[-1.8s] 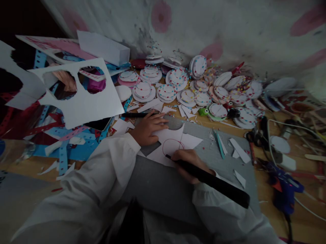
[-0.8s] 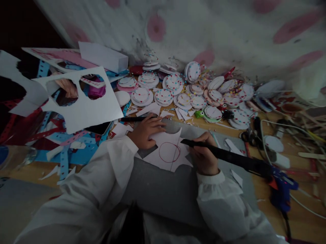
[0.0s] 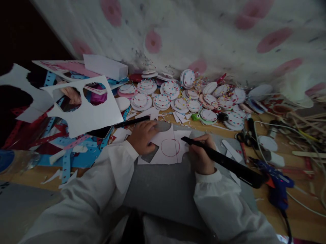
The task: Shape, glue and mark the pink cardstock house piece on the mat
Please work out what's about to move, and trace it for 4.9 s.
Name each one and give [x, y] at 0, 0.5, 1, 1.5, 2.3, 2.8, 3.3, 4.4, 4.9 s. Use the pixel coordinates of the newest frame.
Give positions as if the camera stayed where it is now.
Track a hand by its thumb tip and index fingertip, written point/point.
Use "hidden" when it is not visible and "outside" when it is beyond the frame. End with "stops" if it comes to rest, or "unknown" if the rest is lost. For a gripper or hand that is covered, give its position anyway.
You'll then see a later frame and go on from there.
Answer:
black utility knife: [223, 161] [204, 170] [202, 173] [196, 179] [204, 178] [203, 176] [207, 177] [197, 180] [211, 161]
left hand: [152, 144]/[160, 131] [162, 149]/[165, 135] [163, 149]/[166, 134] [163, 149]/[166, 135] [163, 149]/[165, 135] [162, 150]/[167, 135] [162, 149]/[167, 136] [162, 139]/[165, 127] [163, 142]/[167, 130]
right hand: [193, 145]/[195, 142] [177, 154]/[179, 152] [175, 156]/[177, 153] [173, 159]/[174, 157] [179, 164]/[178, 162] [178, 166]/[175, 163] [182, 169]/[180, 167] [174, 169]/[173, 168] [182, 158]/[182, 157]

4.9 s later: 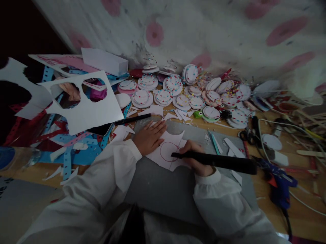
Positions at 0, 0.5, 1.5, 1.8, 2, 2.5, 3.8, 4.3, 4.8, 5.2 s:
pink cardstock piece with red circle: [167, 149] [168, 151] [169, 153] [170, 154] [171, 151] [159, 162] [169, 132] [166, 142] [168, 152] [167, 151]
black utility knife: [213, 161] [201, 176] [232, 153] [245, 153] [258, 159] [230, 149] [236, 155] [236, 158] [208, 158] [205, 158]
left hand: [164, 140]/[168, 127] [167, 146]/[170, 130] [167, 153]/[171, 132] [170, 156]/[169, 136] [172, 155]/[165, 133] [161, 165]/[150, 148] [160, 125]/[149, 123] [163, 139]/[154, 138] [173, 148]/[159, 144] [172, 145]/[161, 144]
right hand: [183, 156]/[183, 156] [175, 169]/[171, 166] [204, 145]/[206, 142] [219, 140]/[222, 138] [231, 136]/[235, 137] [203, 135]/[206, 130] [212, 133]/[219, 128] [209, 134]/[216, 130] [185, 142]/[188, 137] [183, 143]/[186, 138]

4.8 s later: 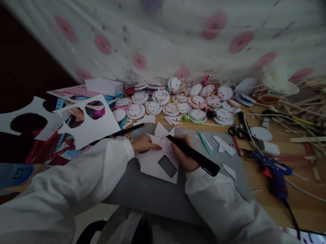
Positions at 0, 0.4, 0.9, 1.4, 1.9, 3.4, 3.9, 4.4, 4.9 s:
pink cardstock piece with red circle: [160, 155] [159, 154] [161, 155] [158, 149] [138, 160] [156, 157] stops
black utility knife: [194, 155] [191, 155] [200, 158] [194, 154] [197, 152] [194, 159] [193, 169] [191, 172] [189, 171]
left hand: [164, 150]/[152, 148] [163, 148]/[154, 148] [166, 152]/[156, 152] [155, 136]/[154, 135] [149, 140]/[146, 139] [155, 148]/[148, 150] stops
right hand: [172, 143]/[175, 139] [171, 144]/[173, 140] [177, 144]/[180, 139] [173, 144]/[175, 139] [174, 143]/[177, 138] [168, 148]/[171, 146] [167, 155]/[168, 152] [166, 156]/[167, 154] [166, 156]/[165, 154]

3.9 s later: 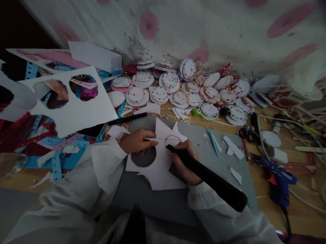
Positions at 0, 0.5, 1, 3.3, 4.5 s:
black utility knife: [207, 176] [204, 179] [203, 179] [213, 163] [199, 182]
left hand: [161, 144]/[153, 147] [161, 144]/[152, 146] [162, 144]/[153, 146] [162, 138]/[152, 143] [160, 133]/[150, 141]
right hand: [174, 155]/[177, 152] [173, 156]/[175, 154] [173, 156]/[173, 154] [181, 146]/[183, 145] [167, 157]/[166, 156]

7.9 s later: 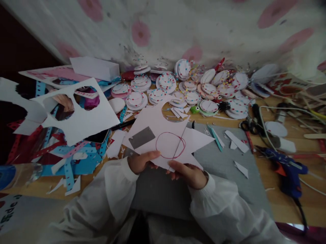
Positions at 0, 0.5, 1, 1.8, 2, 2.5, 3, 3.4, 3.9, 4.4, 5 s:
pink cardstock piece with red circle: [162, 137] [163, 138] [156, 130] [155, 148] [160, 147] [163, 144] [167, 143] stops
black utility knife: [193, 125] [193, 125] [193, 125] [193, 125] [193, 125] [201, 143] [200, 173] [194, 173] [186, 172] [183, 168] [179, 167]
left hand: [160, 151]/[155, 165] [164, 155]/[160, 163] [162, 154]/[164, 154] [154, 157]/[147, 136] [161, 148]/[155, 139] [160, 143]/[154, 141] [165, 142]/[158, 140] [164, 143]/[158, 141] stops
right hand: [168, 161]/[166, 174] [172, 157]/[169, 154] [176, 149]/[173, 160] [175, 154]/[170, 156] [174, 157]/[168, 152] [200, 151]/[200, 139] [202, 180]/[199, 162] [194, 181]/[191, 163] [187, 181]/[186, 158] [185, 178]/[183, 156] [181, 182]/[182, 159]

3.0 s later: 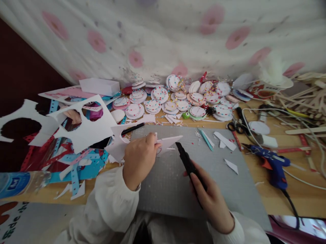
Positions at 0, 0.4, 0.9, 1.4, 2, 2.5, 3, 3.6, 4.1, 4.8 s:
pink cardstock piece with red circle: [160, 144] [160, 145] [160, 146] [160, 145] [161, 145] [161, 145] [161, 144] [151, 143] [133, 164] [142, 170]
black utility knife: [190, 167] [185, 168] [177, 167] [175, 165] [171, 164] [168, 166] [165, 168] [171, 171] [187, 160] [174, 164]
left hand: [158, 143]/[153, 142] [157, 144]/[153, 143] [158, 144]/[153, 145] [158, 143]/[153, 144] [159, 143]/[153, 144] [158, 143]/[153, 144] [158, 143]/[152, 144] [147, 137]/[141, 138] [129, 138]/[127, 142] [148, 148]/[139, 149]
right hand: [192, 175]/[189, 160] [186, 176]/[183, 162] [179, 176]/[178, 156] [178, 175]/[176, 155] [175, 179]/[175, 158] [172, 182]/[171, 161] [171, 184]/[166, 164] [176, 183]/[172, 164] [179, 166]/[183, 164] [160, 167]/[166, 167]

